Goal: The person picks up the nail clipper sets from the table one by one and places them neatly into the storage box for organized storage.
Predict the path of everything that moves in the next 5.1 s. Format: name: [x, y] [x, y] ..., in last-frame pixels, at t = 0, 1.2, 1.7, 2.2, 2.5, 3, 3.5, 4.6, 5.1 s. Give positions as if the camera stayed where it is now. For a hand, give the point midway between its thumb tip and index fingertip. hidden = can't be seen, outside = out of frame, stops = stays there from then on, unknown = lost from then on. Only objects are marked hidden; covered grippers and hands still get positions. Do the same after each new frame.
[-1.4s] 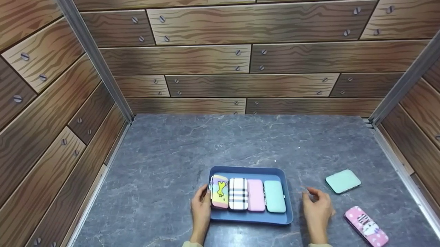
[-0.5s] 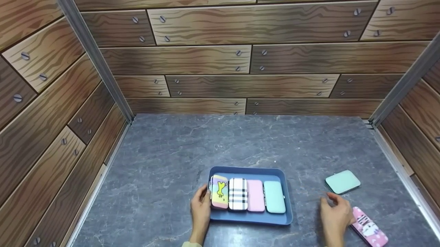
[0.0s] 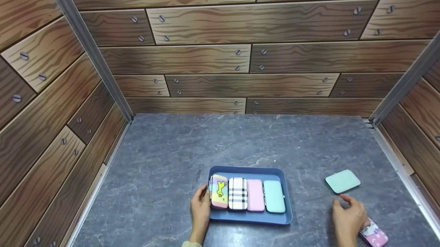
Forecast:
pink cartoon nail clipper case: [373, 233] [360, 219] [359, 219] [358, 221] [357, 224] [353, 225] [349, 227] [329, 218] [317, 212]
right hand: [342, 199] [367, 217] [366, 218] [366, 220] [365, 220] [361, 220] [356, 221] [333, 209] [322, 204]

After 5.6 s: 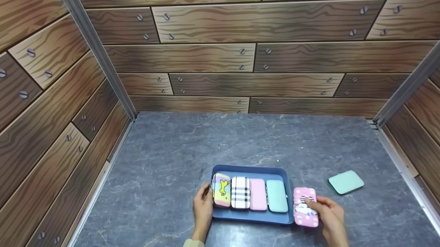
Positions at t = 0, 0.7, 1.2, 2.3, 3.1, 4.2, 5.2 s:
pink cartoon nail clipper case: [305, 207] [287, 200] [276, 195] [260, 193] stops
right hand: [312, 200] [294, 193] [283, 189] [269, 187] [266, 187] [267, 187] [273, 187]

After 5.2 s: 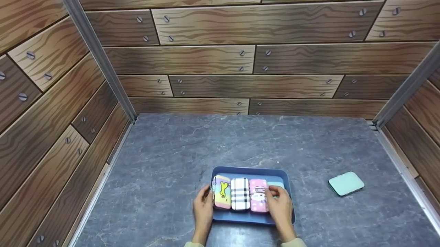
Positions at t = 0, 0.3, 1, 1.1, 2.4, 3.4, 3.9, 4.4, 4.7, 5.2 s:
right hand: [273, 189] [276, 191] [287, 191] [288, 191] [310, 192] [326, 194] [335, 194] [346, 195] [347, 194] [347, 192]

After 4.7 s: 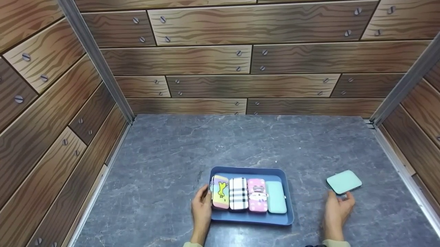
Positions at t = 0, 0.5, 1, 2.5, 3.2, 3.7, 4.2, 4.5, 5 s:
mint green nail clipper case: [344, 181] [343, 181] [344, 180] [341, 176] [340, 175] [339, 175] [339, 178] [338, 181] [335, 184]
right hand: [344, 192] [345, 190] [352, 191] [346, 186] [339, 187] [343, 184] [340, 187] [338, 191] [334, 193]

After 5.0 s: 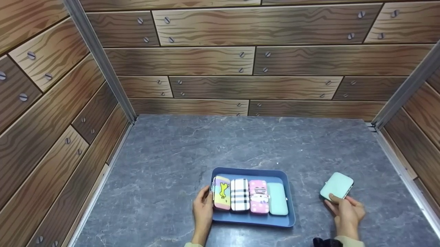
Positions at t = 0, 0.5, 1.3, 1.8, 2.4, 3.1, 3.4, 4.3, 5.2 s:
mint green nail clipper case: [337, 187] [325, 186] [311, 186] [305, 188] [295, 189] [287, 193] [284, 194] [279, 195] [278, 196]
right hand: [336, 195] [327, 196] [316, 195] [312, 198] [303, 198] [296, 199] [294, 200] [288, 201] [288, 201]

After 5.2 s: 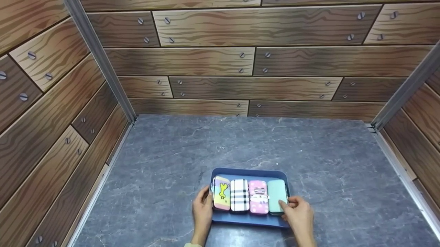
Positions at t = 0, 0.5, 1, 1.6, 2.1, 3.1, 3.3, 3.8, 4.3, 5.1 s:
right hand: [287, 202] [288, 202] [289, 204] [291, 205] [291, 201] [286, 197] [286, 196] [291, 195] [293, 196] [293, 188]

